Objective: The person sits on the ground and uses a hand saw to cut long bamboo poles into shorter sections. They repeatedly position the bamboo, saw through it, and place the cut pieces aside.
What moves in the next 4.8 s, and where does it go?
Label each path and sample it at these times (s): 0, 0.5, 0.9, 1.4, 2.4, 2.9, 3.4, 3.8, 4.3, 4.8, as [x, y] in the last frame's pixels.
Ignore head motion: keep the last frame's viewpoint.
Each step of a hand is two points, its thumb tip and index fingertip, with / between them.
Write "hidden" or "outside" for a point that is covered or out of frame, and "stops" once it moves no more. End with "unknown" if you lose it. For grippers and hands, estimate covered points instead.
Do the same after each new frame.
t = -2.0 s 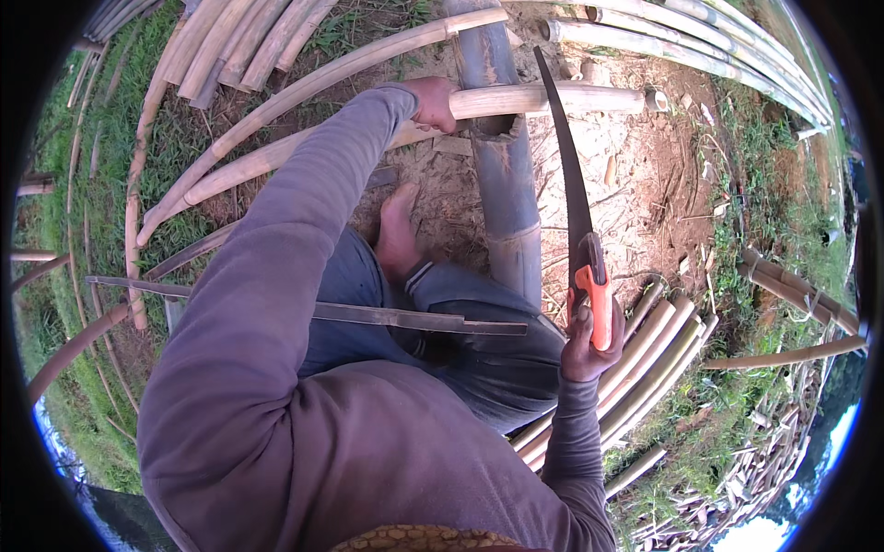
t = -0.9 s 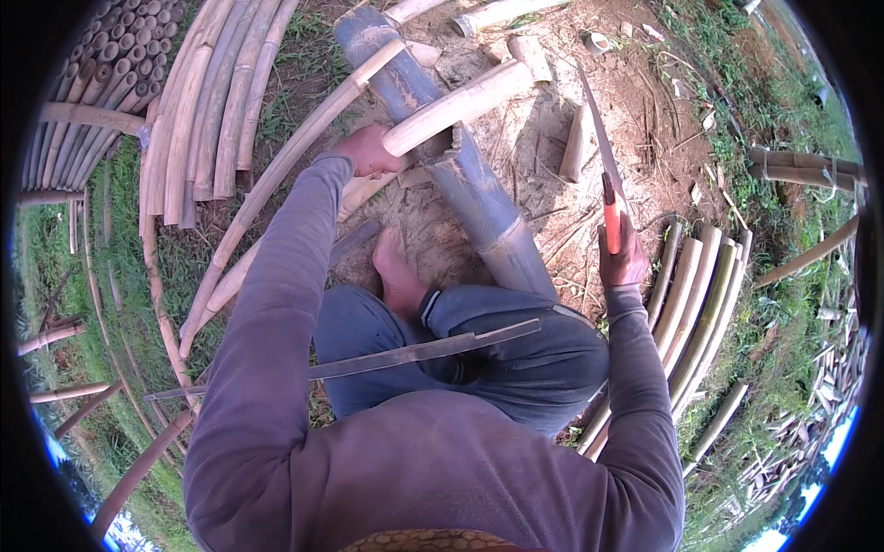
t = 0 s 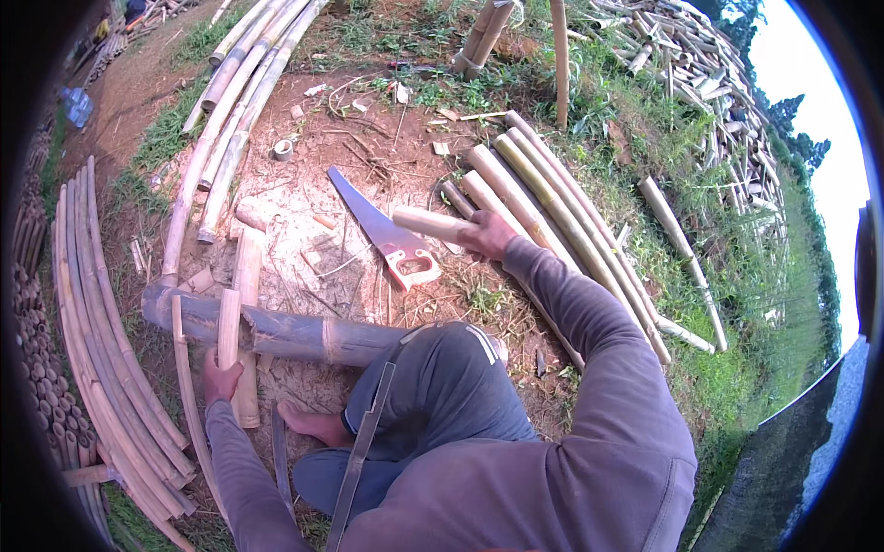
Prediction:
medium-length pale bamboo section: [225, 359] [225, 395] hidden [186, 297] [535, 255] [504, 218] stops
long thin bamboo strip: [359, 448] [359, 448] [359, 448] [359, 448] [274, 498] stops
left hand: [238, 365]/[221, 350] [236, 414]/[211, 397] unknown
right hand: [478, 217]/[481, 220] [626, 296]/[621, 297] [451, 344]/[451, 322] [311, 473]/[310, 454] [545, 291]/[554, 273] [452, 295]/[451, 278] [313, 271]/[309, 255] [212, 247]/[195, 240] [196, 240]/[184, 239] [197, 236]/[188, 238]

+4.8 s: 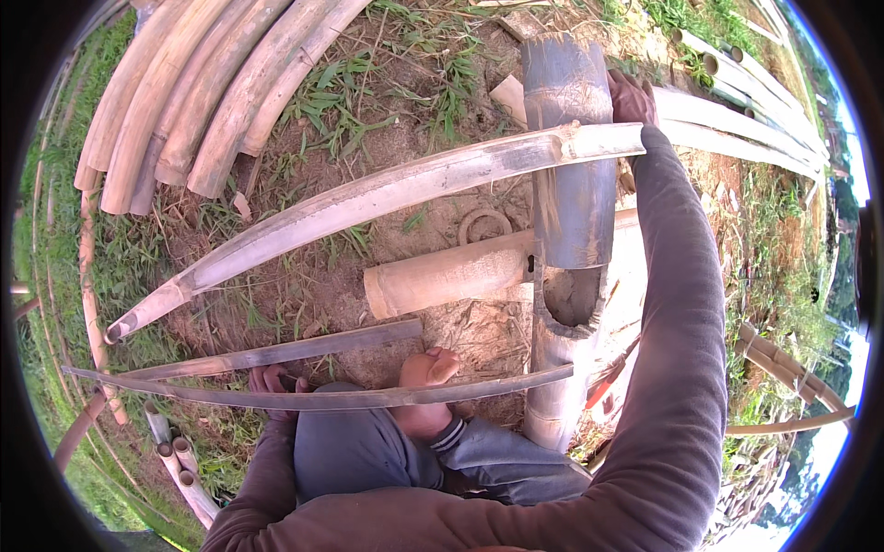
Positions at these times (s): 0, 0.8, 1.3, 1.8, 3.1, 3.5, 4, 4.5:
long thin bamboo strip: [311, 400] [311, 400] [311, 400] [311, 400] [311, 400] [311, 400] [162, 380] [136, 356]
long greenish-tan bamboo pole: [711, 115] [693, 278] [430, 304] [277, 269] [372, 238] [279, 278] [166, 311] [158, 304]
left hand: [301, 375]/[275, 366] [338, 448]/[324, 416] [146, 435]/[149, 402] [86, 394]/[100, 377] [82, 325]/[101, 305] [104, 327]/[119, 318] [156, 339]/[168, 337] [112, 363]/[119, 345]
right hand: [617, 102]/[610, 84] [411, 434]/[400, 423] [651, 290]/[673, 268] [605, 187]/[583, 174] [519, 305]/[560, 246] [477, 293]/[455, 235] [289, 368]/[245, 331] [423, 420]/[432, 374]

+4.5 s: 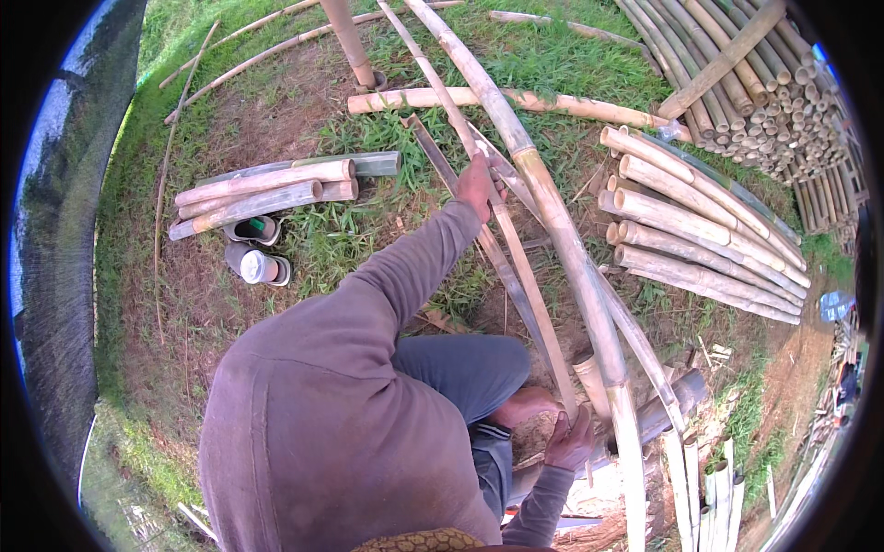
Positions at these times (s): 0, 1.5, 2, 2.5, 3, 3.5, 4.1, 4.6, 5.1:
hand saw with orange handle: [573, 522] [573, 522] [573, 522] [553, 531] outside [574, 521] [566, 511] [541, 497] [537, 486]
long thin bamboo strip: [486, 179] [608, 300] [618, 350] [622, 362] [614, 332] [605, 323] [602, 313] stops
long greenish-tan bamboo pole: [559, 228] [603, 359] [617, 394] [618, 407] [612, 379] [612, 380] [607, 366] [607, 363] [605, 359]
left hand: [478, 150]/[498, 165] [597, 320]/[615, 306] [596, 326]/[610, 322] [593, 317]/[610, 316] [597, 328]/[611, 321] [603, 333]/[609, 324] stops
right hand: [560, 411]/[584, 403] [600, 354]/[618, 347] [589, 444]/[607, 447] [483, 512]/[500, 512] [519, 538]/[517, 543] [499, 521]/[506, 523] [491, 533]/[510, 530] [462, 514]/[485, 517] [461, 506]/[481, 507]

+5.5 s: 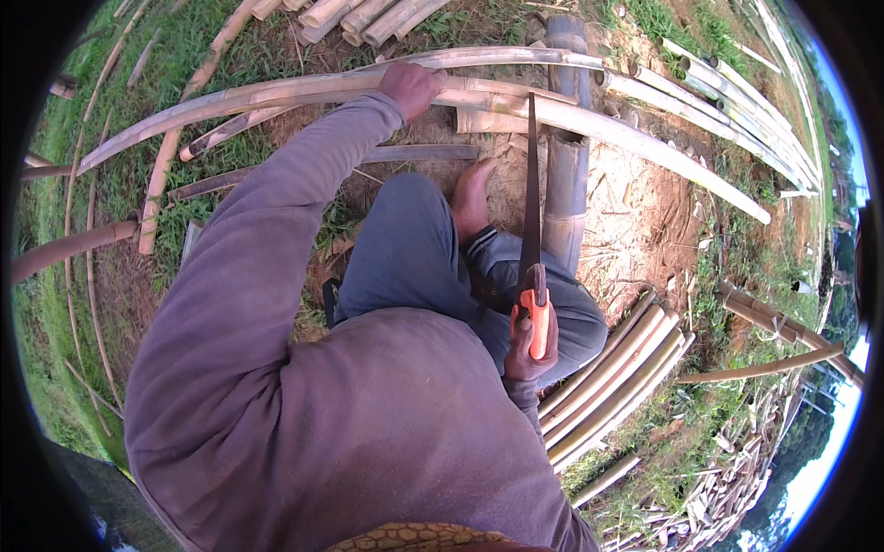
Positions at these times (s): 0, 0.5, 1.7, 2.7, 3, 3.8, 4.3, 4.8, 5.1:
hand saw with orange handle: [533, 237] [546, 268] [595, 221] [594, 205] [581, 198] [560, 186] [555, 150] [553, 177] [552, 126]
long thin bamboo strip: [366, 81] [367, 87] [339, 138] stops
long greenish-tan bamboo pole: [470, 99] [474, 98] [484, 107] [482, 113] [481, 116] [488, 114] [484, 114] [480, 117] [473, 110]
split half bamboo pole: [387, 65] [387, 65] [418, 73] [367, 61] stops
left hand: [436, 90]/[435, 82] [437, 94]/[438, 81] [421, 69]/[429, 66] [469, 101]/[470, 63] [474, 133]/[477, 95] [528, 108]/[498, 108] [529, 110]/[502, 107] [531, 114]/[503, 109] [491, 112]/[482, 67]
right hand: [527, 323]/[545, 300] [554, 351]/[565, 325] [595, 303]/[603, 286] [603, 284]/[604, 262] [589, 276]/[597, 255] [564, 258]/[578, 239] [559, 212]/[571, 196] [559, 247]/[570, 229] [554, 192]/[564, 183]

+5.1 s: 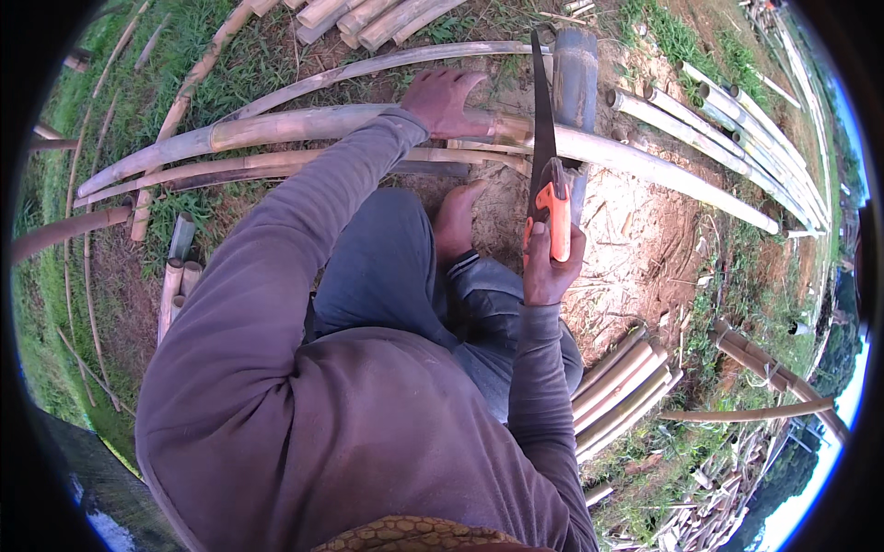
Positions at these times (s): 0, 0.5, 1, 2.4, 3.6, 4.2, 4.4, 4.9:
hand saw with orange handle: [546, 152] [538, 233] [541, 187] [542, 198] [549, 135] [546, 139] [546, 144] [537, 263]
left hand: [483, 130]/[478, 79] [421, 145]/[419, 113] [423, 143]/[420, 111] [423, 145]/[428, 112] [423, 147]/[432, 127] [422, 138]/[434, 102] [405, 139]/[410, 87] [394, 137]/[396, 108]
right hand: [539, 224]/[552, 215] [540, 316]/[534, 319] [545, 259]/[539, 271] [547, 260]/[542, 260] [550, 207]/[544, 216] [551, 199]/[549, 207] [541, 209]/[554, 202] [527, 342]/[535, 334]

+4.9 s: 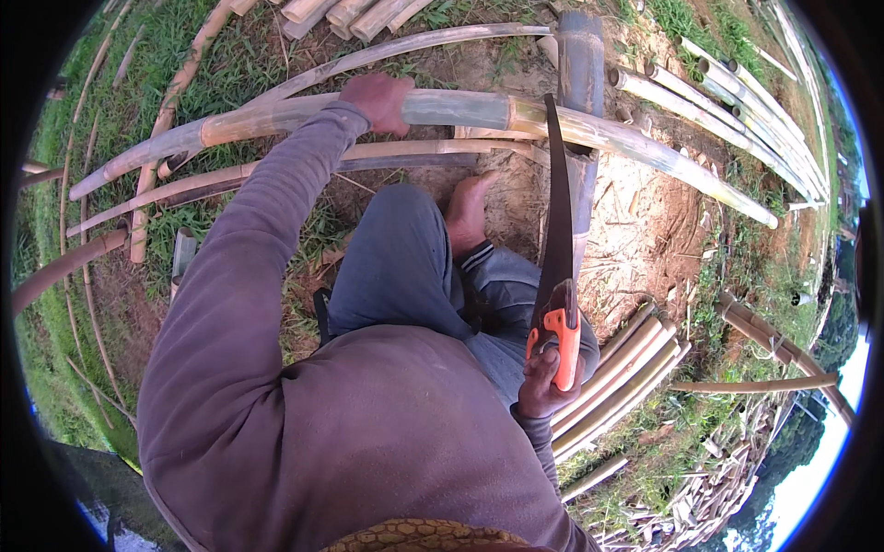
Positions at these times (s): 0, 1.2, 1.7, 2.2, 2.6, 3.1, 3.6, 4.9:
hand saw with orange handle: [558, 255] [555, 204] [560, 152] [568, 111] [558, 160] [548, 228] [568, 132] [562, 140]
long greenish-tan bamboo pole: [467, 109] [473, 108] [474, 104] [488, 105] [488, 108] [471, 98] [463, 97] [478, 103]
left hand: [400, 130]/[399, 100] [400, 128]/[404, 106] [396, 118]/[401, 84] [393, 117]/[401, 81] [389, 116]/[397, 82] [379, 116]/[391, 83] [383, 109]/[394, 74] [394, 117]/[409, 82]
right hand: [553, 334]/[558, 325] [554, 265]/[556, 262] [559, 230]/[561, 225] [560, 169]/[565, 172] [539, 219]/[551, 218] [525, 280]/[539, 277] [552, 172]/[575, 165] [571, 207]/[586, 189]

